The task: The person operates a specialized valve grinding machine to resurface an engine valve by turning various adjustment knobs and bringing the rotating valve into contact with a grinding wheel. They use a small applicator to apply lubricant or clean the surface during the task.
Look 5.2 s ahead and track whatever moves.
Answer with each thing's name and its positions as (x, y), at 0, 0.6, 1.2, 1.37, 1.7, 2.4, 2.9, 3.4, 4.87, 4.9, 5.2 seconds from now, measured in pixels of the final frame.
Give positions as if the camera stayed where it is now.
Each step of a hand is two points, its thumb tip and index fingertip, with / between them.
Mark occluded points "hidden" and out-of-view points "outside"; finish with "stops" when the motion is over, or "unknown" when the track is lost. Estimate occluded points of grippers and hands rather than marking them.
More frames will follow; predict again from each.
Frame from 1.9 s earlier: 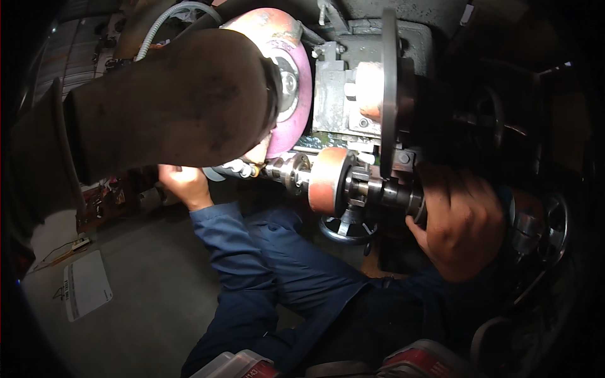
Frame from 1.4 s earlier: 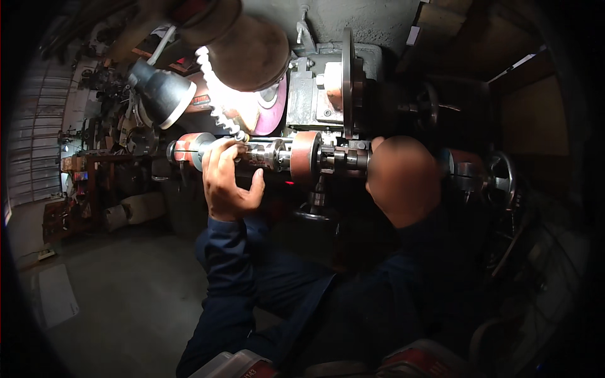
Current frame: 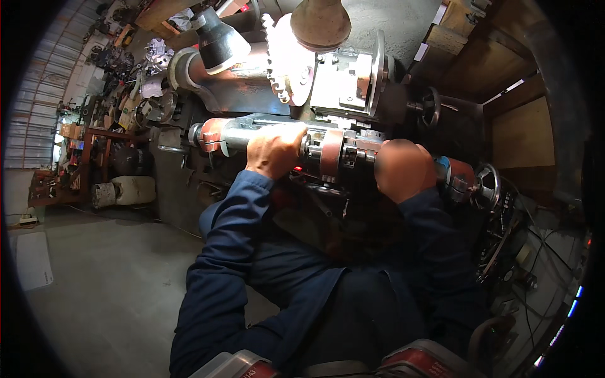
steel camshaft assembly with orange collar: (332, 154) (327, 144) (315, 159) (311, 164) (311, 166) (301, 167) (293, 166) (297, 159) (293, 167) stops
left hand: (295, 143)/(299, 132) (210, 111)/(210, 110) (205, 107)/(208, 108) (203, 109)/(205, 105) (198, 111)/(198, 102) (187, 118)/(185, 112) (189, 117)/(185, 104) (190, 114)/(191, 111) (190, 115)/(187, 104) (191, 113)/(188, 102) (178, 123)/(177, 114)
right hand: (384, 169)/(391, 158) (385, 159)/(391, 144) (381, 168)/(389, 141) (380, 168)/(388, 142) (386, 143)/(390, 139) (384, 158)/(390, 122) (384, 154)/(390, 129) (376, 156)/(386, 126) (490, 132)/(489, 126) (510, 142)/(506, 136) (499, 185)/(506, 169)

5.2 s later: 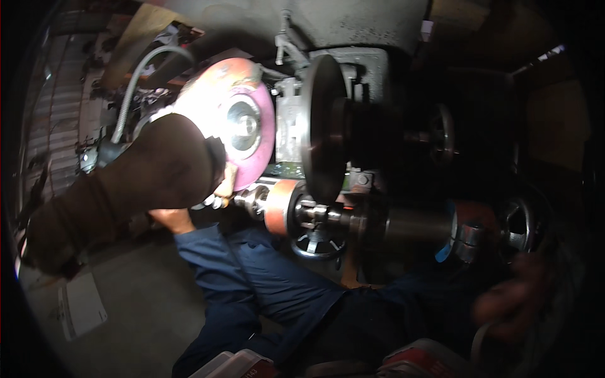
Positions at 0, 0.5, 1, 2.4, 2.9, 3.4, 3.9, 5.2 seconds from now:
steel camshaft assembly with orange collar: (284, 208) (300, 188) (309, 184) (284, 207) (282, 207) (283, 205) (287, 201) (256, 183)
left hand: (161, 195)/(159, 185) (250, 200)/(227, 188) (243, 190)/(230, 177) (247, 197)/(219, 184) (252, 192)/(222, 187) (254, 195)/(221, 186) (248, 203)/(214, 194) (227, 190)/(202, 192)
right hand: (513, 271)/(529, 255) (372, 205)/(371, 185) (369, 216)/(374, 208) (361, 207)/(368, 206) (359, 201)/(366, 203) (361, 203)/(366, 202) (363, 206)/(366, 187) (329, 224)/(334, 216)

